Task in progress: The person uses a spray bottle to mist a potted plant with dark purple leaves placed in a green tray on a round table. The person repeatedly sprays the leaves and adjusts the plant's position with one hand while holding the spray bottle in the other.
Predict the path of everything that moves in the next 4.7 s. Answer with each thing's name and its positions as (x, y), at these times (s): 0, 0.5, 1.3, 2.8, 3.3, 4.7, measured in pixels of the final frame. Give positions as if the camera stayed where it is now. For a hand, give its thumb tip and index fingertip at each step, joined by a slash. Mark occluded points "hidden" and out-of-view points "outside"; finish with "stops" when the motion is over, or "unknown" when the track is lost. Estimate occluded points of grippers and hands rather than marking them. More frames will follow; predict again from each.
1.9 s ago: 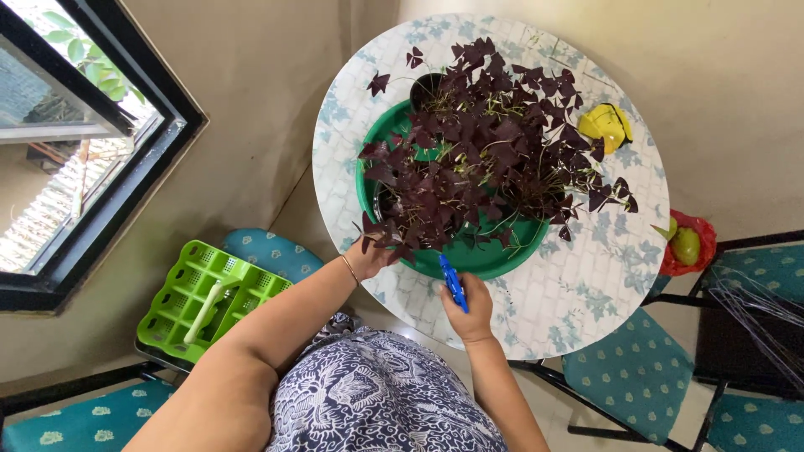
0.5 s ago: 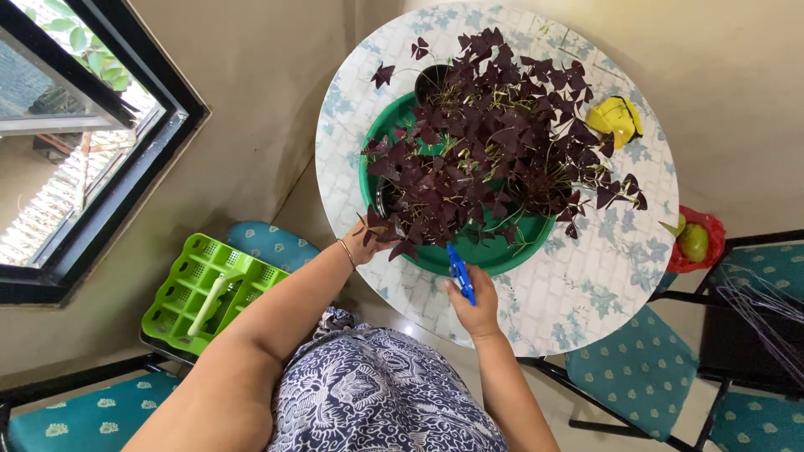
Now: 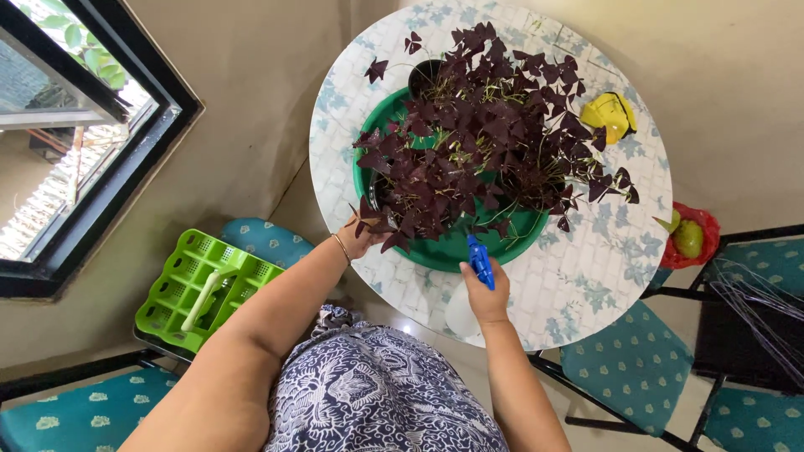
spray bottle with blue nozzle: (480, 266) (476, 253) (478, 251) (494, 251) (492, 246) (490, 276)
left hand: (382, 216)/(384, 212) (390, 220)/(390, 220) (389, 246)/(390, 221) (378, 201)/(385, 199) (397, 227)/(378, 222) (417, 258)/(407, 257)
right hand: (462, 265)/(472, 267) (462, 253)/(470, 246) (462, 254)/(473, 247) (480, 246)/(489, 242) (476, 245)/(483, 238) (478, 270)/(482, 260)

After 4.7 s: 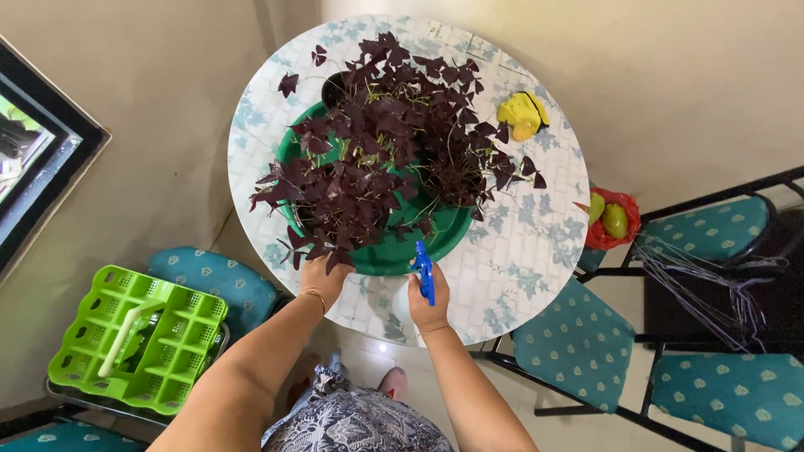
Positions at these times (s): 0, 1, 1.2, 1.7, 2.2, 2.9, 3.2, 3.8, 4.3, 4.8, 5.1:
spray bottle with blue nozzle: (421, 279) (428, 283) (429, 284) (436, 285) (438, 295) (426, 302) (424, 304) (426, 304) (430, 309) (436, 293) (436, 289)
round green tray: (374, 186) (387, 178) (386, 182) (386, 176) (392, 190) (391, 183) (395, 186) (392, 185) (388, 190) stops
bushy purple-leaved potted plant: (343, 206) (373, 208) (371, 209) (375, 206) (408, 226) (427, 214) (428, 213) (440, 213) (458, 199) stops
sparse purple-leaved plant in black pot: (347, 94) (345, 96) (344, 98) (343, 96) (336, 125) (332, 135) (336, 139) (330, 147) (330, 184) (332, 189) (332, 192)
sprawling purple-leaved potted plant: (450, 168) (460, 145) (458, 147) (460, 142) (460, 137) (446, 121) (445, 122) (436, 111) (408, 104) (400, 107) (400, 107)
left hand: (352, 270)/(342, 271) (376, 262)/(373, 265) (342, 258)/(333, 240) (328, 225)/(330, 210) (370, 286)/(366, 265) (401, 271)/(389, 254) (349, 256)/(338, 229) (362, 264)/(347, 239) (409, 277)/(385, 260) (392, 243)/(384, 249) (340, 211)/(345, 225)
right hand: (409, 274)/(411, 263) (415, 277)/(418, 265) (417, 281)/(418, 265) (422, 279)/(427, 264) (421, 289)/(430, 271) (413, 299)/(422, 279) (412, 300)/(418, 281) (415, 300)/(421, 281) (417, 300)/(427, 284) (423, 287)/(428, 270) (426, 285)/(432, 268)

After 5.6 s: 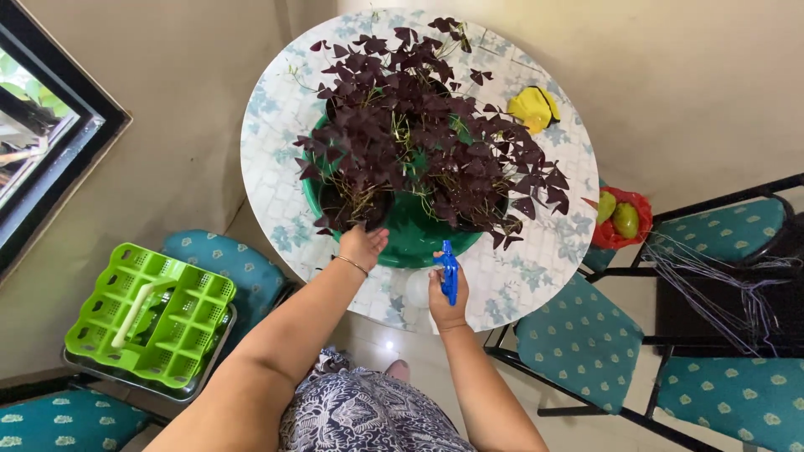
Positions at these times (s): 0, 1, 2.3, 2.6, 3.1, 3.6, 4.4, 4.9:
spray bottle with blue nozzle: (445, 277) (448, 275) (413, 273) (411, 269) (407, 275) stops
left hand: (360, 223)/(366, 227) (384, 198)/(362, 178) (345, 264)/(339, 253) (321, 269)/(322, 263) (329, 230)/(338, 233) (341, 220)/(343, 217) stops
right hand: (434, 271)/(442, 253) (435, 270)/(445, 251) (394, 277)/(408, 271) (393, 275)/(405, 260) (393, 284)/(399, 263) (392, 284)/(405, 280) stops

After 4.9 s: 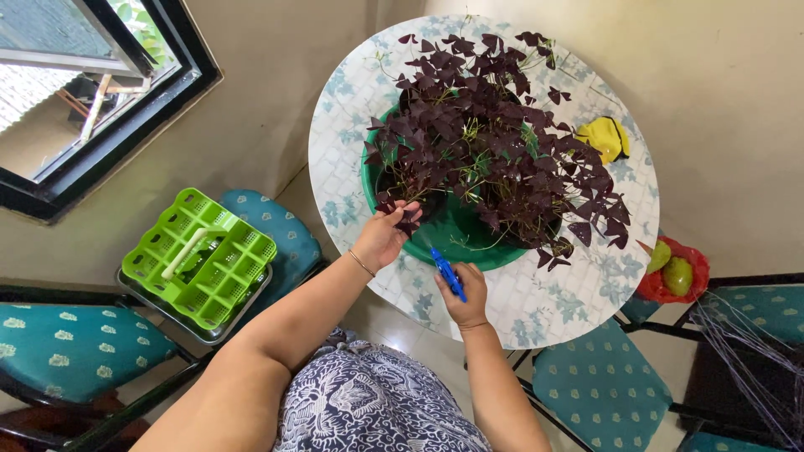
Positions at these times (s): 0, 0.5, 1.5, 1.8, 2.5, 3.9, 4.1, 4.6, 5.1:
spray bottle with blue nozzle: (450, 277) (445, 270) (432, 268) (439, 268) (448, 271) (433, 252) (426, 245) stops
left hand: (398, 206)/(400, 201) (395, 207)/(391, 188) (392, 194)/(394, 204) (394, 196)/(395, 204) (392, 206)/(391, 205) (378, 157)/(377, 157) (377, 156)/(378, 158) (386, 168)/(381, 166) (386, 174)/(382, 165)
right hand: (433, 274)/(445, 274) (429, 267)/(433, 253) (415, 268)/(426, 263) (423, 266)/(433, 261) (431, 271)/(442, 261) (416, 249)/(422, 244) (407, 242)/(417, 239) (401, 239)/(418, 247) (403, 247)/(418, 249)

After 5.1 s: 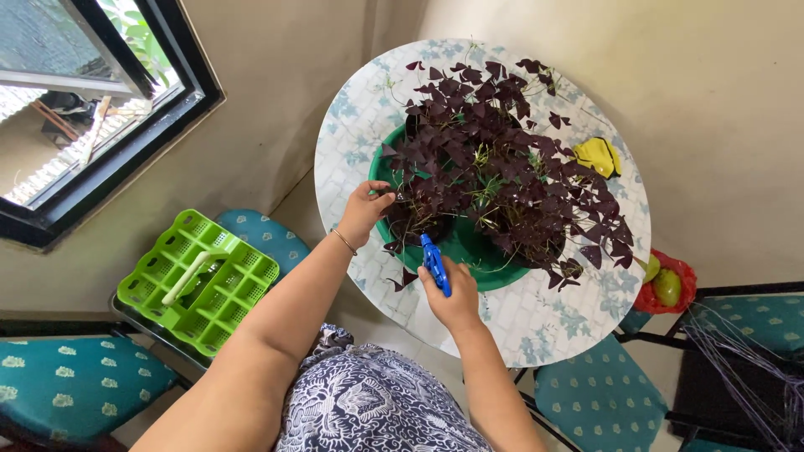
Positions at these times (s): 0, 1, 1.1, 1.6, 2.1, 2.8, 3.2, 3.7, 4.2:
spray bottle with blue nozzle: (436, 270) (465, 278) (469, 278) (470, 284) stops
left hand: (393, 195)/(388, 186) (406, 190)/(416, 180) (421, 195)/(432, 186) (435, 206)/(440, 193) (438, 207)/(438, 206) (432, 216)/(436, 202) (429, 217)/(438, 202) (429, 214)/(436, 201) (423, 181)/(423, 164)
right hand: (416, 271)/(430, 271) (448, 273)/(459, 274) (452, 274)/(464, 272) (454, 275)/(464, 279) (463, 277)/(474, 281) (457, 279)/(468, 283) stops

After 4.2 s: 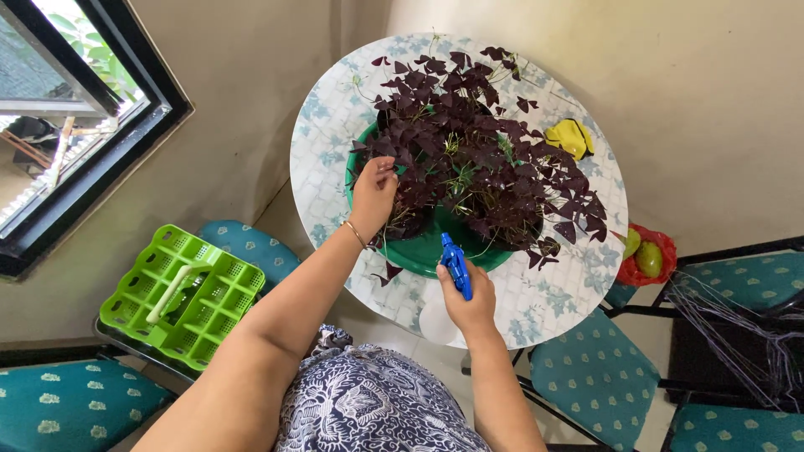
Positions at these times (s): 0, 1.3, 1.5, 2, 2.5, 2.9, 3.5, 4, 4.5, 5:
spray bottle with blue nozzle: (454, 275) (454, 270) (450, 271) (440, 276) (450, 273) (467, 274) (440, 283) (446, 289) stops
left hand: (394, 177)/(392, 160) (382, 181)/(385, 172) (379, 177)/(379, 175) (377, 184)/(369, 185) (378, 195)/(375, 184) (374, 195)/(375, 181) (341, 205)/(337, 197) (375, 213)/(365, 215) (388, 225)/(389, 233) (377, 218)/(374, 226)
right hand: (433, 269)/(446, 268) (432, 263)/(447, 268) (431, 266)/(442, 266) (417, 272)/(434, 278) (430, 266)/(445, 268) (448, 265)/(460, 276) (417, 283)/(436, 286) (434, 285)/(437, 273) stops

